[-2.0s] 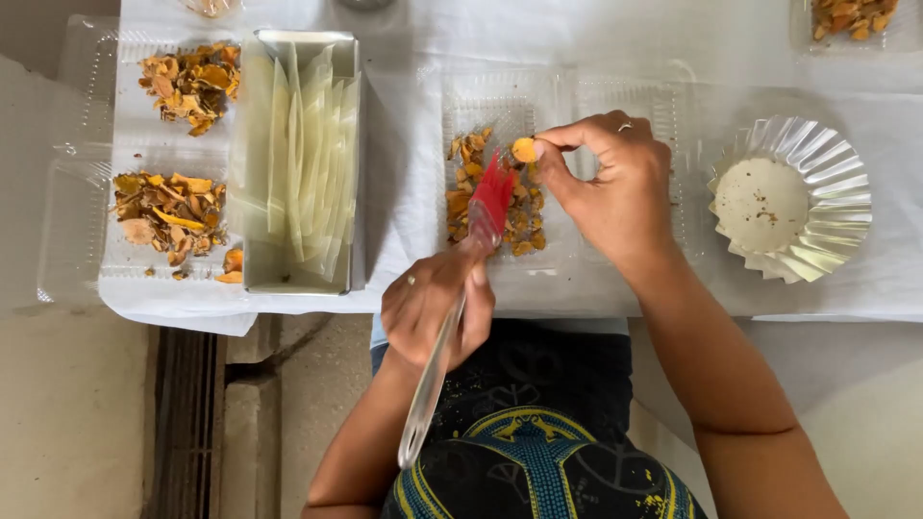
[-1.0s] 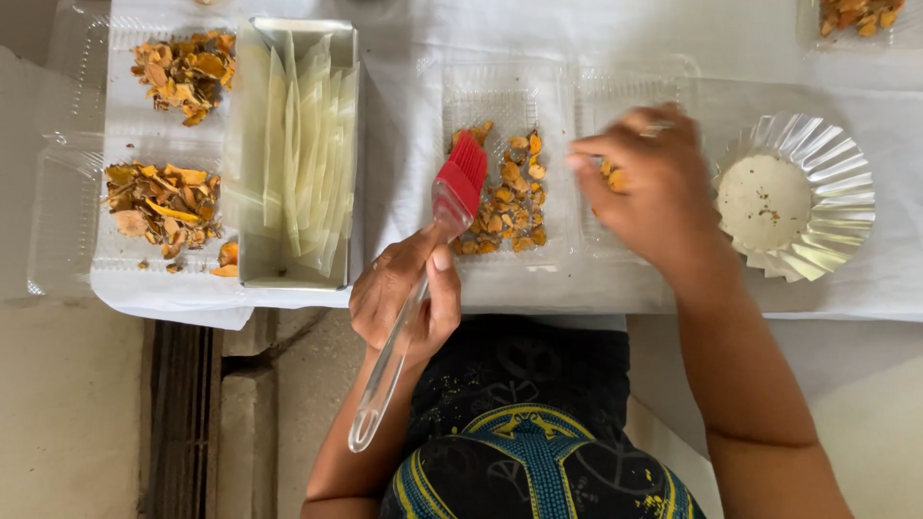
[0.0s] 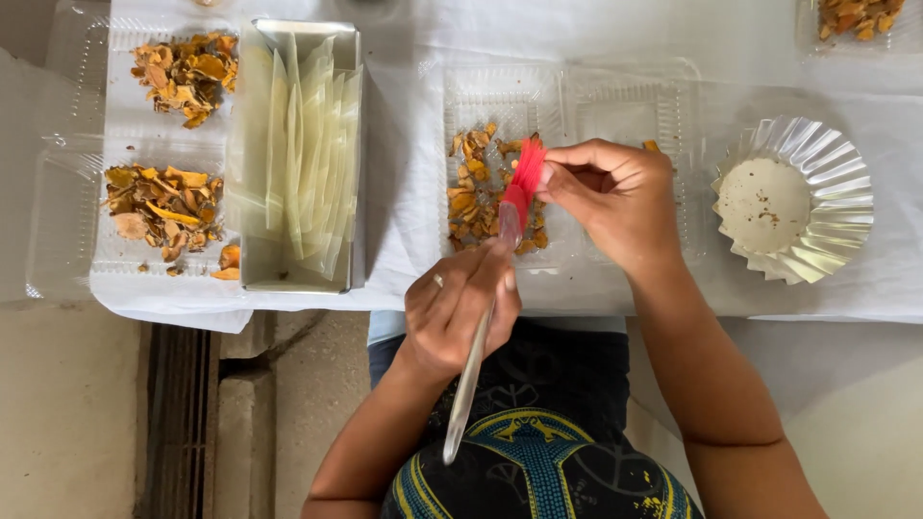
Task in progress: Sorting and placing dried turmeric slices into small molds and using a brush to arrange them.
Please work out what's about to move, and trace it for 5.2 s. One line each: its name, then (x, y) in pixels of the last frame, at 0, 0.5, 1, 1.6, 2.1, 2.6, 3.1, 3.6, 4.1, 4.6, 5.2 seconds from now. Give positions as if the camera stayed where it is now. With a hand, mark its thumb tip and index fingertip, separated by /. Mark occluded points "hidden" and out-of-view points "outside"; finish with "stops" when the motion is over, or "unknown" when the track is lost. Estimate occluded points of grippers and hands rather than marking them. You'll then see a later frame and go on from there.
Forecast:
red silicone brush with clear handle: (489, 300) (492, 312) (427, 301) (418, 302) (459, 315) (420, 293) (420, 301) (479, 313) (414, 312) (458, 299) (405, 289)
dried turmeric slice: (541, 160) (543, 167) (626, 161) hidden hidden hidden hidden hidden hidden hidden hidden
dried turmeric slice: hidden hidden hidden (515, 151) (547, 157) hidden hidden hidden hidden hidden hidden
dried turmeric slice: hidden hidden hidden hidden hidden hidden (514, 174) (542, 159) (544, 167) (556, 169) hidden
left hand: (508, 264)/(513, 244) (519, 273)/(524, 249) (452, 259)/(448, 241) (442, 261)/(444, 238) (485, 288)/(491, 256) (440, 255)/(439, 238) (447, 266)/(443, 248) (502, 278)/(509, 253) (443, 276)/(443, 250) (487, 249)/(494, 245) (429, 249)/(429, 230)
right hand: (543, 174)/(543, 159) (551, 176)/(552, 164) (631, 172)/(630, 151) (520, 164)/(517, 151) (554, 171)/(546, 155) (621, 163)/(630, 141) (528, 178)/(531, 180) (542, 165)/(543, 166) (554, 179)/(559, 163) (551, 180)/(573, 173) (561, 152)/(552, 133)

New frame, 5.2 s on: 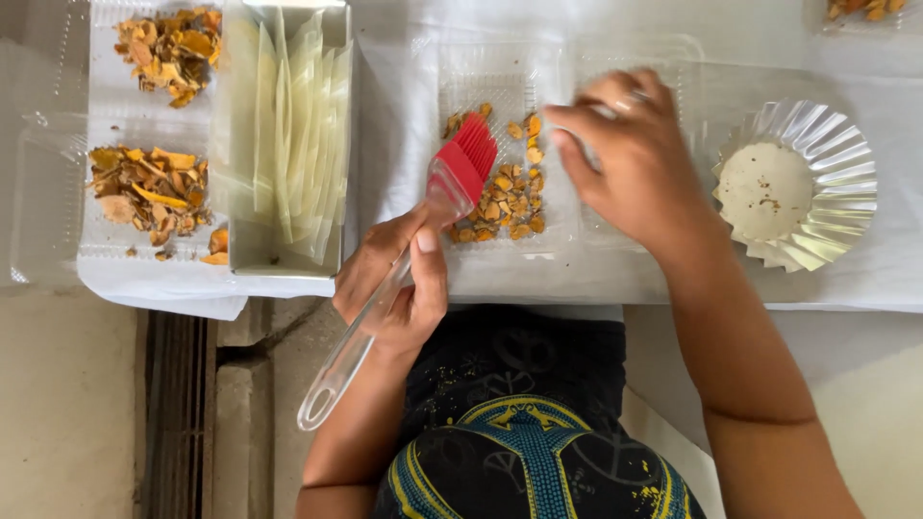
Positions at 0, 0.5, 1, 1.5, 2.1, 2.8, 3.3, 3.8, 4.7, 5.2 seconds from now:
red silicone brush with clear handle: (397, 272) (398, 272) (401, 275) (450, 281) (417, 262) (411, 279) (398, 280) (443, 292) (451, 307) (396, 287)
dried turmeric slice: hidden hidden (527, 138) (521, 126) (616, 137) hidden hidden hidden hidden hidden
dried turmeric slice: hidden hidden hidden hidden hidden hidden hidden (529, 155) (538, 130) (650, 157)
left hand: (421, 232)/(422, 213) (422, 231)/(422, 218) (426, 234)/(429, 221) (473, 254)/(471, 233) (439, 220)/(444, 200) (430, 268)/(420, 239) (420, 269)/(411, 234) (462, 283)/(462, 251) (477, 276)/(484, 242) (421, 249)/(422, 222)
right hand: (558, 134)/(549, 115) (512, 146)/(515, 141) (539, 134)/(539, 129) (526, 145)/(524, 131) (622, 152)/(626, 145) (582, 255)/(597, 241) (468, 193)/(478, 186) (537, 168)/(532, 156) (549, 139)/(550, 127) (658, 176)/(664, 148)

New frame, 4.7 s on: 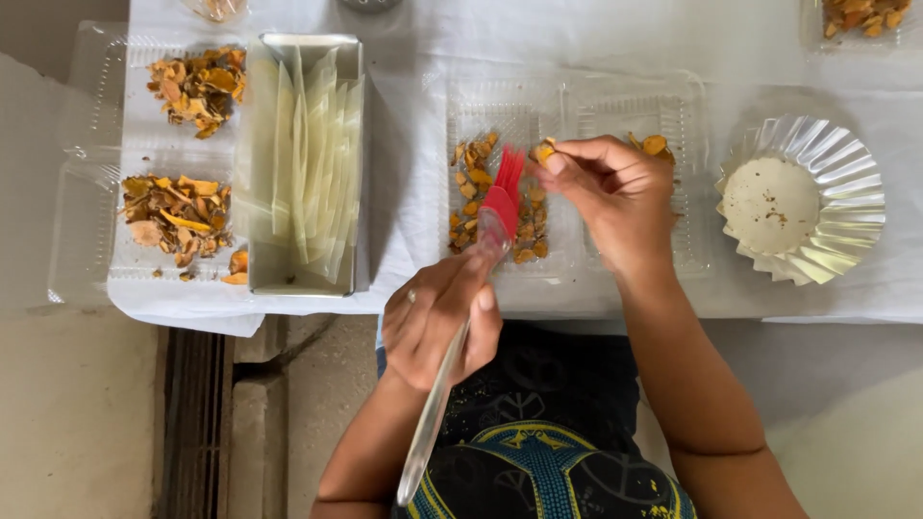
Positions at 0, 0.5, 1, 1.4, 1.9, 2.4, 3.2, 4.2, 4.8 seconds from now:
red silicone brush with clear handle: (460, 321) (408, 302) (382, 314) (391, 315) (453, 318) (481, 306) (430, 302) (448, 317) (414, 307)
dried turmeric slice: (544, 151) (654, 175) hidden hidden hidden hidden hidden hidden hidden
left hand: (485, 291)/(491, 259) (432, 266)/(432, 241) (401, 281)/(403, 252) (413, 275)/(414, 251) (477, 295)/(479, 263) (509, 263)/(511, 245) (457, 265)/(453, 244) (472, 295)/(478, 266) (438, 269)/(437, 249)
right hand: (555, 159)/(555, 148) (662, 193)/(668, 166) (487, 178)/(494, 175) (493, 190)/(499, 180) (528, 176)/(520, 163) (540, 175)/(539, 164) (554, 195)/(552, 178) (574, 173)/(563, 156) (631, 187)/(633, 163)

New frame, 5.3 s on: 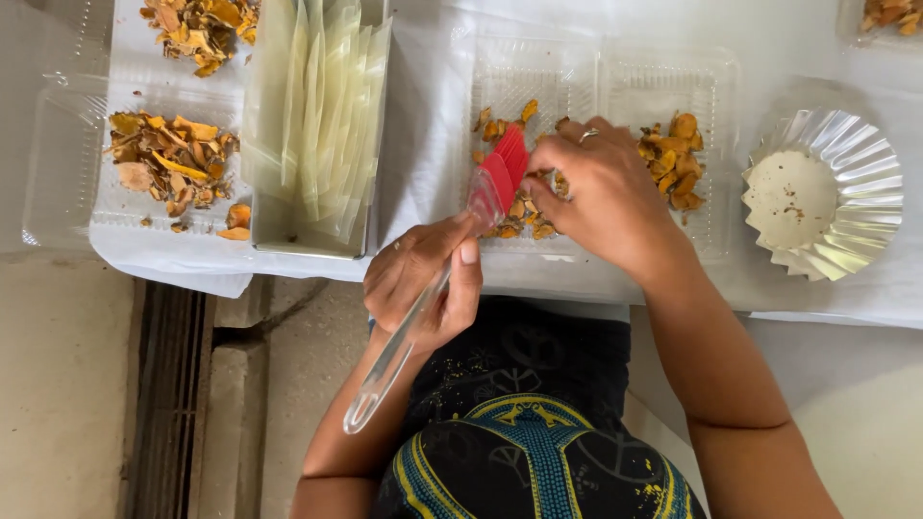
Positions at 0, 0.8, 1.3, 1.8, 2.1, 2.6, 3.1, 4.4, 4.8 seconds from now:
red silicone brush with clear handle: (437, 278) (465, 264) (423, 264) (424, 268) (437, 283) (498, 279) (422, 269) (420, 281) (488, 280)
dried turmeric slice: hidden hidden hidden hidden (547, 151) (576, 127) hidden hidden hidden
small bunch of dried turmeric slices: hidden hidden hidden hidden hidden hidden hidden (527, 177) (576, 131)
left hand: (467, 236)/(476, 215) (497, 233)/(497, 227) (443, 222)/(446, 205) (451, 226)/(457, 206) (469, 248)/(472, 223) (499, 245)/(502, 230) (447, 228)/(453, 211) (450, 242)/(453, 220) (518, 246)/(521, 235)
right hand: (533, 176)/(533, 171) (612, 157)/(604, 147) (597, 179)/(597, 160) (524, 200)/(522, 199) (561, 163)/(553, 148) (585, 140)/(586, 127) (671, 151)/(687, 120) (540, 172)/(534, 172) (588, 143)/(590, 120)

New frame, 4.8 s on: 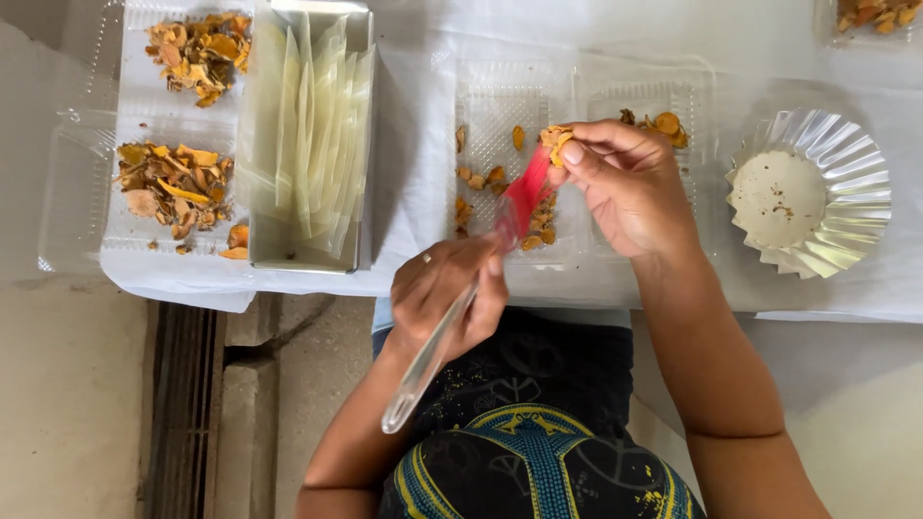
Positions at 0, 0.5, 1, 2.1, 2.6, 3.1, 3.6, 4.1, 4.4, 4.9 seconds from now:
red silicone brush with clear handle: (470, 288) (457, 299) (421, 281) (411, 293) (460, 308) (431, 293) (428, 269) (416, 248) (421, 250) (424, 250)
small bunch of dried turmeric slices: hidden hidden hidden (516, 198) (552, 146) (642, 160) hidden hidden hidden hidden
left hand: (497, 255)/(500, 245) (484, 262)/(493, 240) (448, 240)/(452, 227) (443, 250)/(449, 233) (489, 263)/(497, 244) (459, 252)/(457, 238) (447, 244)/(452, 224) (433, 247)/(420, 210) (440, 248)/(427, 211) (442, 246)/(427, 209)
right hand: (567, 153)/(568, 132) (579, 148)/(572, 130) (634, 199)/(641, 170) (530, 203)/(530, 207) (564, 152)/(559, 131) (661, 179)/(645, 147) (553, 177)/(530, 135) (475, 249)/(484, 130) (472, 220)/(468, 164) (518, 232)/(498, 159)

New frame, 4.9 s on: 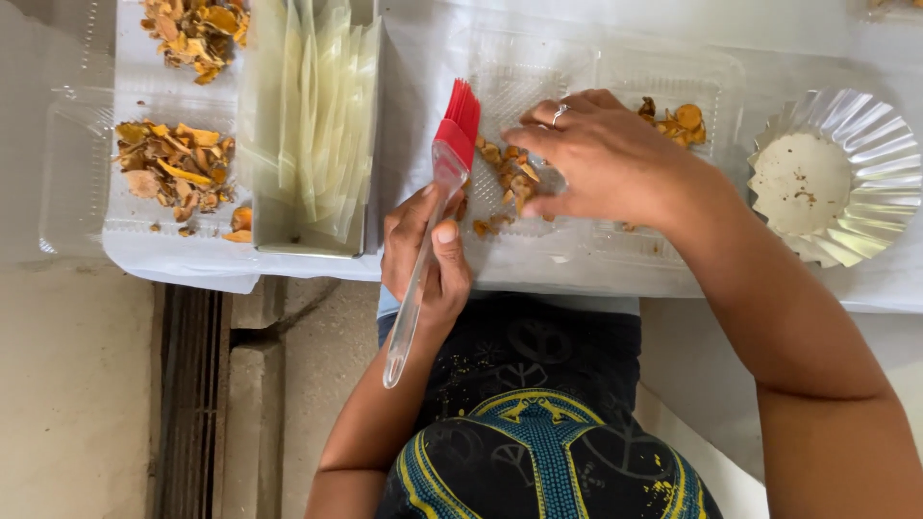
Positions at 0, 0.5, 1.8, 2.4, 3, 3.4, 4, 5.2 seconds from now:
red silicone brush with clear handle: (428, 234) (427, 239) (451, 277) (458, 271) (422, 275) (439, 223) (428, 230) (438, 232)
small bunch of dried turmeric slices: hidden hidden (543, 115) (554, 133) (669, 128) hidden hidden hidden
left hand: (447, 229)/(431, 192) (443, 234)/(428, 198) (477, 244)/(482, 227) (488, 239)/(504, 224) (445, 244)/(451, 222) (455, 233)/(442, 180) (441, 224)/(430, 174) (455, 229)/(436, 180)
right hand: (524, 216)/(505, 140) (504, 172)/(503, 100) (555, 130)/(546, 107) (559, 156)/(554, 139) (675, 142)/(684, 123) (542, 227)/(547, 128) (489, 208)/(496, 147) (464, 189)/(489, 147)

